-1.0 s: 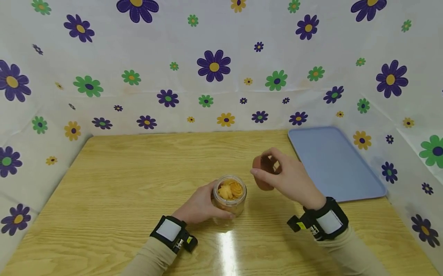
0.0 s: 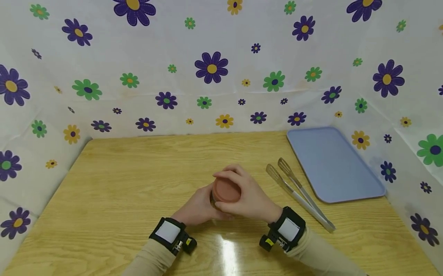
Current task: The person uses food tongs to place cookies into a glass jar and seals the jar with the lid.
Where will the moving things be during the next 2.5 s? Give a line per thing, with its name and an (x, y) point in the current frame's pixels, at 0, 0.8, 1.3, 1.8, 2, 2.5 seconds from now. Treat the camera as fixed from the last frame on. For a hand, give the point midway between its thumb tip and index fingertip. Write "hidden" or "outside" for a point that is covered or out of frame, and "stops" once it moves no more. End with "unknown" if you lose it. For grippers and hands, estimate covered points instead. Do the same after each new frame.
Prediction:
right hand: (209, 186) (209, 183) (221, 193) (216, 189) (210, 191) (210, 190)

